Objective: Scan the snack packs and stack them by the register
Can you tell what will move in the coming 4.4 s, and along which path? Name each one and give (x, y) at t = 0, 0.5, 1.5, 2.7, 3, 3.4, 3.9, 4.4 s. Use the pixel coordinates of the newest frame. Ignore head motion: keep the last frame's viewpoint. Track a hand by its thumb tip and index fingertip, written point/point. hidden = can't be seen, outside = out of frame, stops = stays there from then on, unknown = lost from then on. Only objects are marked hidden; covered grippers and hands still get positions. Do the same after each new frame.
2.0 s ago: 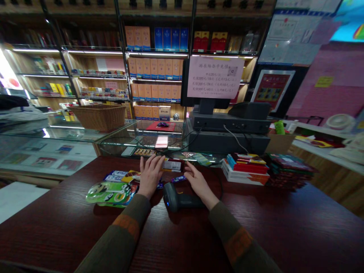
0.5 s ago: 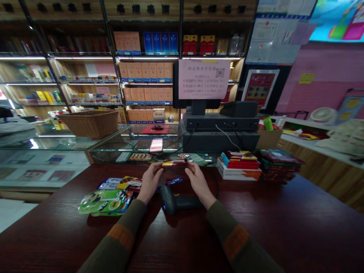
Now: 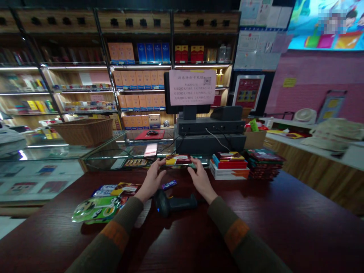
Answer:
dark red and yellow snack pack: (178, 160) (202, 153) (228, 156) stops
left hand: (164, 171)/(166, 163) (190, 166)/(191, 156) (219, 167)/(218, 156) (221, 168)/(219, 156) (218, 168)/(218, 156) (212, 167)/(210, 155) (186, 166)/(188, 153) (157, 171)/(159, 158)
right hand: (190, 168)/(190, 160) (215, 161)/(215, 153) (241, 162)/(240, 155) (239, 162)/(242, 151) (241, 163)/(242, 151) (238, 163)/(239, 151) (217, 165)/(216, 153) (194, 171)/(191, 159)

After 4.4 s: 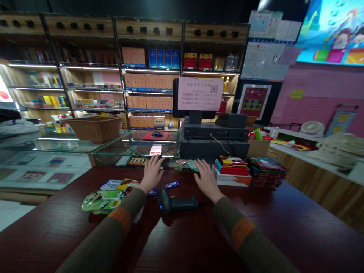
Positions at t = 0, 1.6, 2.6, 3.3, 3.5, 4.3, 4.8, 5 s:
dark red and yellow snack pack: (130, 184) (132, 186) (146, 173) (164, 169) (166, 168) (169, 171) stops
left hand: (161, 170)/(164, 158) (123, 181)/(124, 174) unknown
right hand: (197, 174)/(194, 161) (137, 192)/(140, 185) (155, 182)/(156, 167) (173, 176)/(177, 164) (176, 176)/(178, 168) (182, 168)/(181, 173) (180, 173)/(181, 167) (181, 175)/(180, 167)

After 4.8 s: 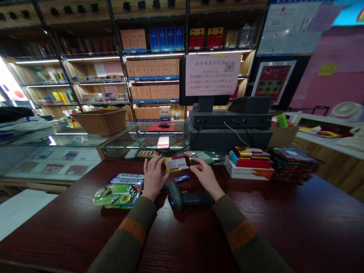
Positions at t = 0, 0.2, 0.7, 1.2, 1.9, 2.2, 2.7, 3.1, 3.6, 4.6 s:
dark red and yellow snack pack: (177, 163) (177, 165) (177, 166) (175, 166) (175, 167) (174, 166) (168, 164) (165, 162) stops
black handheld barcode scanner: (184, 198) (184, 198) (184, 198) (184, 198) (184, 198) (184, 198) (184, 198) (183, 196) (184, 189) (184, 197)
left hand: (166, 171)/(165, 158) (166, 173)/(165, 160) (168, 175)/(166, 163) (164, 173)/(164, 161) (164, 175)/(166, 161) (164, 174)/(166, 161) (158, 172)/(160, 159) (155, 171)/(156, 158) stops
right hand: (191, 166)/(192, 160) (192, 169)/(191, 160) (193, 170)/(192, 160) (190, 173)/(189, 161) (188, 175)/(187, 161) (188, 175)/(187, 161) (190, 208)/(185, 179) (192, 205)/(184, 187) (192, 199)/(186, 184) (190, 209)/(184, 188)

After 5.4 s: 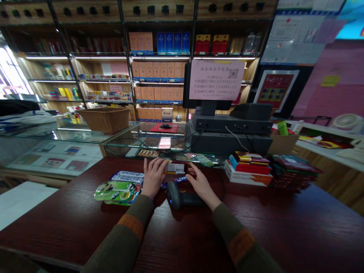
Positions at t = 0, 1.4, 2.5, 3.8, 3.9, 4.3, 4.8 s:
dark red and yellow snack pack: (176, 168) (180, 166) (214, 154) (252, 156) stops
left hand: (162, 173)/(168, 160) (166, 170)/(168, 159) (199, 163)/(200, 154) (236, 168)/(237, 158) (236, 168)/(237, 157) stops
right hand: (186, 175)/(188, 163) (189, 174)/(190, 163) (227, 165)/(229, 155) (264, 167)/(266, 158) stops

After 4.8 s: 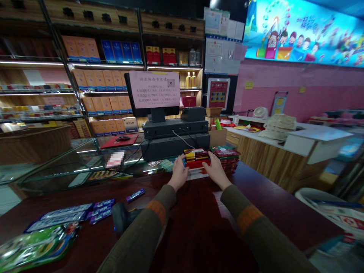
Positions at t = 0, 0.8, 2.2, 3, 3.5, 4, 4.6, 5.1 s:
green snack pack with white back: (32, 248) (32, 248) (32, 248) (32, 248) (32, 248) (37, 249) (42, 245) (62, 221)
left hand: (187, 168)/(186, 156) (176, 170)/(176, 158) (109, 190)/(112, 180) (81, 201)/(89, 191) (55, 211)/(65, 203) (37, 219)/(44, 217) (33, 218)/(42, 218) (47, 197)/(55, 197)
right hand: (204, 162)/(207, 151) (201, 164)/(203, 153) (146, 183)/(145, 174) (121, 194)/(119, 184) (97, 206)/(96, 196) (61, 237)/(63, 224) (40, 263)/(50, 225) (70, 228)/(74, 199)

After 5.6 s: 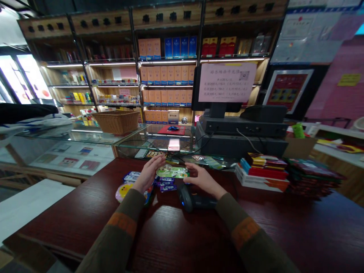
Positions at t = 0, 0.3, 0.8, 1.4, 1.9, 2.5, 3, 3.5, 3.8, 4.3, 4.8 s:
green snack pack with white back: (171, 171) (185, 165) (192, 166) (191, 170) (184, 165) (172, 161) (173, 162) (173, 162) (173, 162) (175, 163) (181, 165)
black handheld barcode scanner: (195, 199) (195, 199) (195, 199) (195, 199) (195, 199) (194, 199) (198, 188) (197, 190) (192, 200) stops
left hand: (161, 159)/(164, 156) (171, 161)/(170, 153) (178, 174)/(182, 157) (178, 173)/(184, 160) (174, 171)/(174, 156) (164, 170)/(162, 154) (163, 171)/(163, 155) (163, 170)/(163, 155) (164, 171)/(163, 155) (166, 171)/(165, 155) (170, 173)/(171, 157)
right hand: (184, 180)/(184, 164) (197, 171)/(195, 167) (204, 165)/(198, 170) (202, 168)/(197, 172) (203, 172)/(202, 171) (199, 211)/(194, 193) (201, 199)/(199, 184) (200, 202)/(197, 186) (197, 211)/(191, 191) (195, 202)/(193, 187) (193, 176)/(195, 164)

